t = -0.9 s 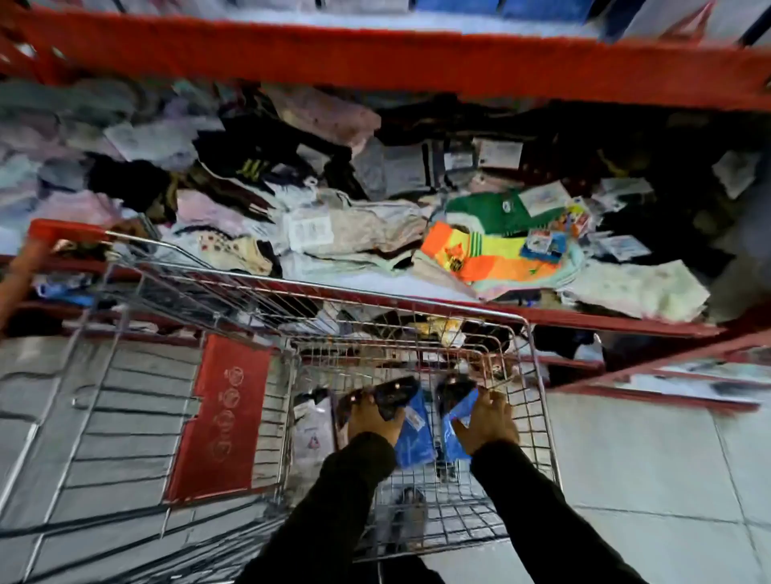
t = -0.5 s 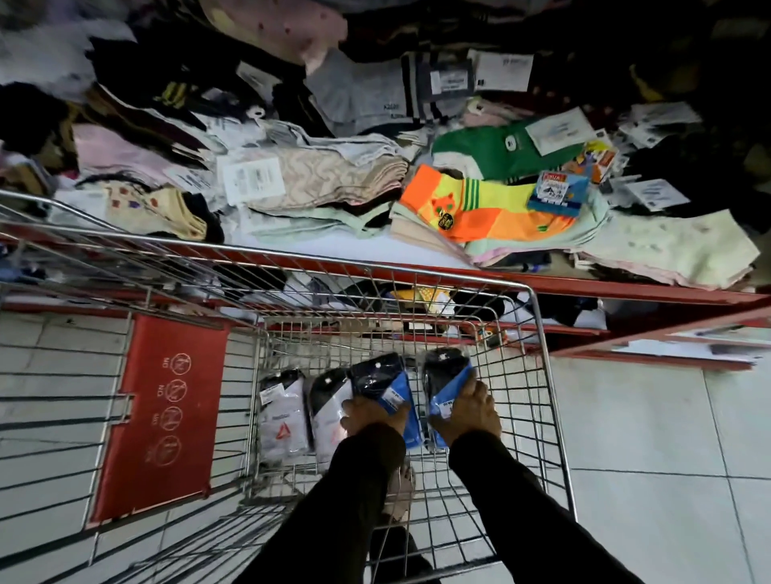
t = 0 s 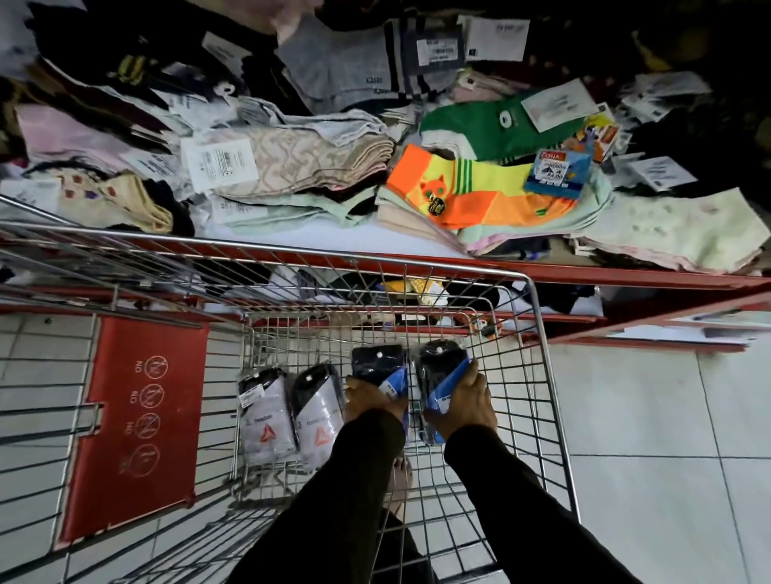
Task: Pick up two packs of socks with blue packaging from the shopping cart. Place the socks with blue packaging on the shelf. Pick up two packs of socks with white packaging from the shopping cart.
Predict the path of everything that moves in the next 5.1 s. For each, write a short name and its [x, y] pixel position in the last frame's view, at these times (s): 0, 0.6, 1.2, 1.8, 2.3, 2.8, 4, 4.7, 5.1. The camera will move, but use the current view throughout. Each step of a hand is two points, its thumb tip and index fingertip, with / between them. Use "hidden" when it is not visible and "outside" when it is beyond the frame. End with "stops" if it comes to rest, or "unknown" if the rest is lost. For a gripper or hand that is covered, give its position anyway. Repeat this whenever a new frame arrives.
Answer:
blue and black sock pack: [381, 379] [331, 378] hidden hidden hidden hidden hidden hidden hidden
white and black sock pack with price sticker: [265, 417] [265, 417] hidden hidden hidden hidden [270, 398] [250, 396] [197, 364]
white and black sock pack: [317, 414] hidden hidden hidden hidden hidden [306, 399] [315, 390] [303, 352]
left hand: [410, 394]/[357, 383] [366, 397]/[293, 381] unknown
right hand: [425, 410]/[479, 360] [401, 420]/[487, 349] unknown

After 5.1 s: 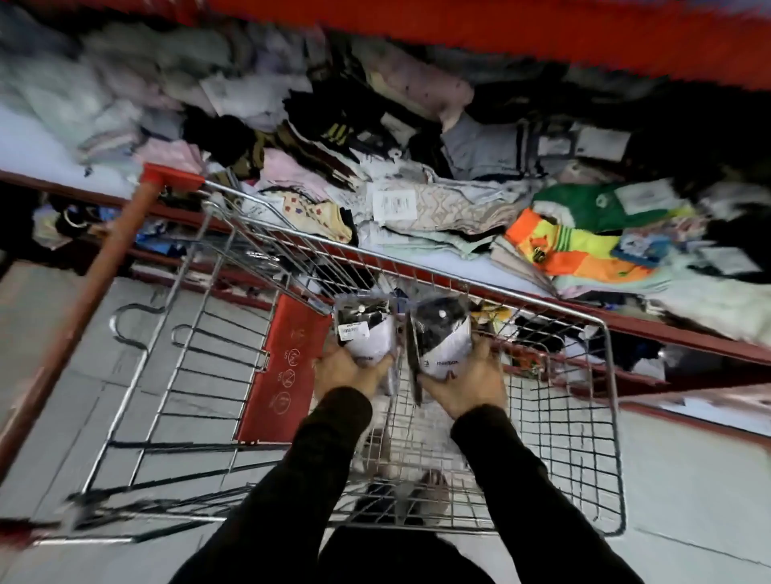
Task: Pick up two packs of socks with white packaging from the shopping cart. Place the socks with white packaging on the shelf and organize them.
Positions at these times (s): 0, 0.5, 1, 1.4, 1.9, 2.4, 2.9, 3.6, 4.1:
white and black sock pack with price sticker: [365, 334] [374, 56] hidden outside outside outside stops
white and black sock pack: [441, 338] [573, 130] outside outside outside outside stops
left hand: [394, 352]/[365, 358] [436, 168]/[300, 113] outside outside outside outside outside outside outside
right hand: [413, 370]/[479, 337] [489, 212]/[617, 141] outside outside outside outside outside outside outside

